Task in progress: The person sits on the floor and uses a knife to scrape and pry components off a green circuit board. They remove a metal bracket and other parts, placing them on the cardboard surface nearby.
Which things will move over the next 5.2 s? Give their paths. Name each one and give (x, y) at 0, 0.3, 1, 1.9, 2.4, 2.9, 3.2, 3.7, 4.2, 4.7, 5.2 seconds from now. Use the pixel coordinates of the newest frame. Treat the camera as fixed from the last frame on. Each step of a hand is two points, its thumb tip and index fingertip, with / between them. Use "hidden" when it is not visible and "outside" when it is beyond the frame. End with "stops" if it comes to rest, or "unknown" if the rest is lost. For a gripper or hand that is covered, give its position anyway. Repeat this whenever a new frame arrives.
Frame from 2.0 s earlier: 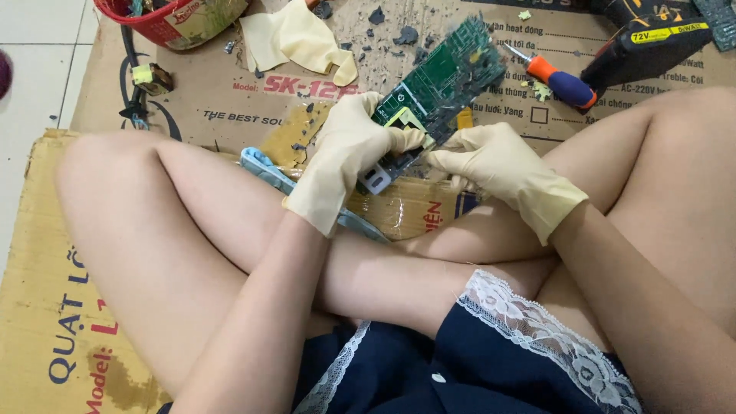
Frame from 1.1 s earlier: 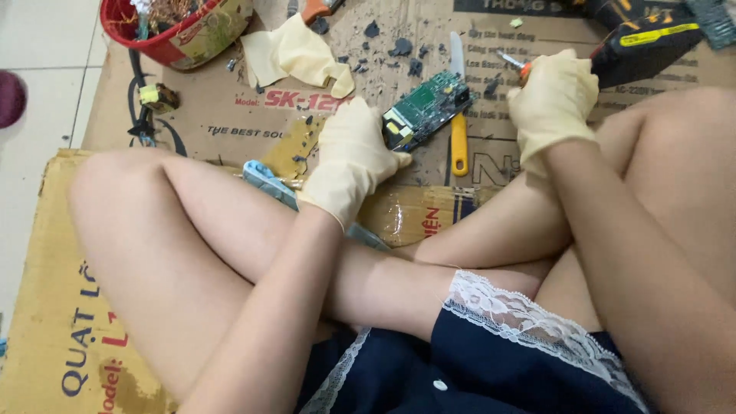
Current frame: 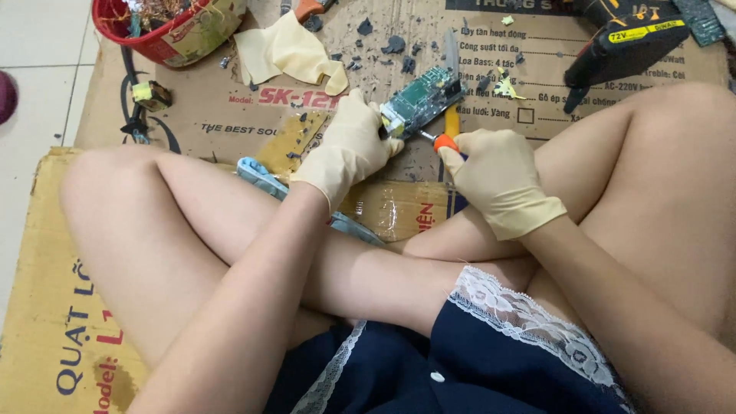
green circuit board: (401, 114) (405, 118) (405, 122) (399, 122) (398, 125) (402, 127) (398, 125) (408, 118) (399, 124) stops
orange and blue screwdriver: (450, 146) (457, 159) (459, 140) (503, 91) (494, 96) (494, 96) (490, 100) (481, 122) (445, 138) (436, 137) (425, 136)
left hand: (404, 152)/(371, 127) (404, 156)/(373, 125) (394, 155)/(380, 131) (413, 136)/(394, 124) (413, 133)/(385, 115) (428, 129)/(391, 114) (421, 118)/(394, 118) (383, 92)/(383, 111) (401, 156)/(371, 124) (394, 165)/(370, 135) (394, 168)/(369, 135)
right hand: (440, 150)/(452, 148) (447, 164)/(465, 158) (462, 142)/(480, 136) (510, 85)/(501, 107) (501, 95)/(505, 124) (497, 98)/(500, 120) (489, 104)/(493, 134) (477, 126)/(480, 136) (443, 141)/(459, 148) (437, 142)/(454, 145) (426, 142)/(444, 144)

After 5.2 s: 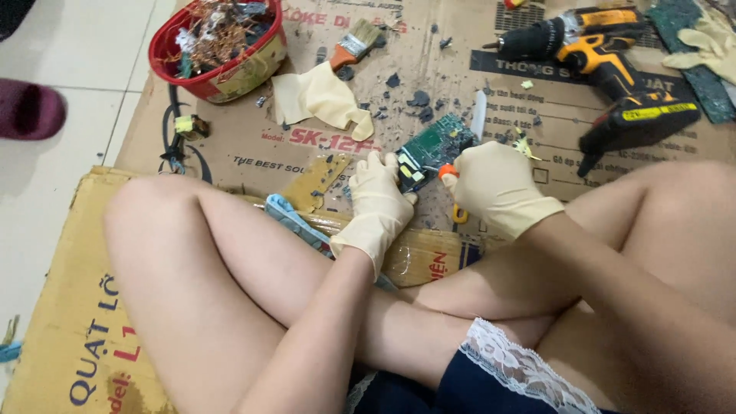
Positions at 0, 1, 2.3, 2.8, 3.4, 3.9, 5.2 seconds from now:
orange and blue screwdriver: (450, 174) (457, 188) (471, 157) (453, 163) (439, 153) (455, 173) hidden
right hand: (448, 178)/(465, 181) (453, 191)/(461, 190) (475, 158)/(492, 157) (461, 165)/(479, 159) (448, 152)/(474, 138) (460, 173)/(478, 173) (452, 176)/(480, 166)

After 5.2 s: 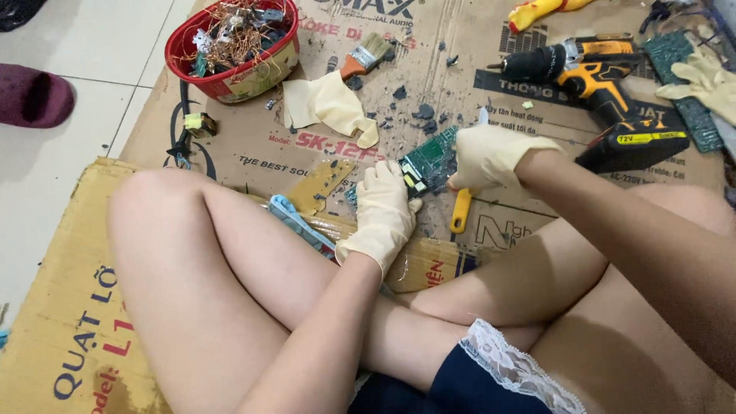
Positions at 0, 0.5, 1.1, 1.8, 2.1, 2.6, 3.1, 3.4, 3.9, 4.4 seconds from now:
orange and blue screwdriver: hidden (470, 226) (472, 244) (474, 234) (481, 225) (477, 208) (479, 180) (502, 201) stops
right hand: (455, 182)/(481, 173) (456, 207)/(475, 204) (455, 198)/(465, 198) (455, 207)/(468, 222) (462, 206)/(473, 226) (456, 196)/(468, 222) (472, 175)/(478, 180) (460, 168)/(449, 149) (436, 181)/(431, 173) (437, 184)/(439, 180)

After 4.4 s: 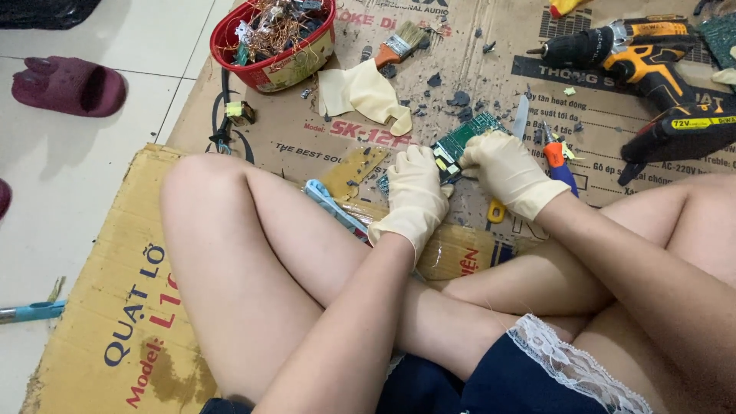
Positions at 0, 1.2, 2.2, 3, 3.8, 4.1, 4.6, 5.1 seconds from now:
right hand: (467, 175)/(469, 170) (462, 176)/(472, 158) (469, 175)/(470, 166) (472, 177)/(471, 170) (477, 185)/(483, 183) (471, 176)/(477, 177) (461, 171)/(480, 179) (467, 168)/(469, 183)

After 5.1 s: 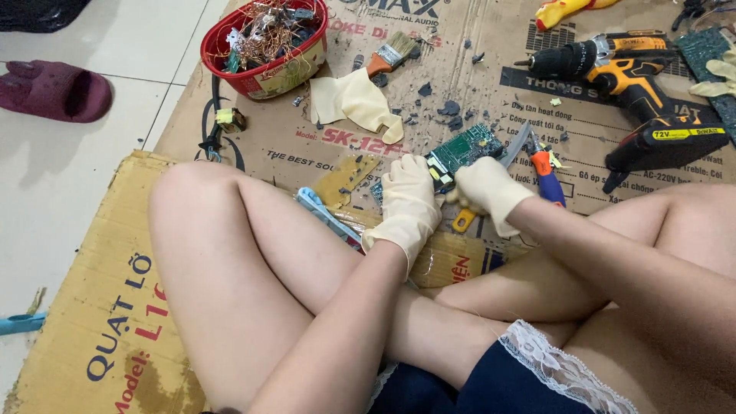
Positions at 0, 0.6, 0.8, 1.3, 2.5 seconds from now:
green circuit board: (444, 164) (442, 165) (441, 167) (444, 170) (447, 187)
left hand: (438, 200)/(416, 165) (437, 200)/(416, 167) (439, 201)/(417, 166) (442, 197)/(420, 167) (554, 201)/(561, 207)
right hand: (457, 175)/(459, 189) (458, 171)/(459, 196) (460, 159)/(472, 179) (364, 15)/(361, 46) (524, 94)/(514, 79)

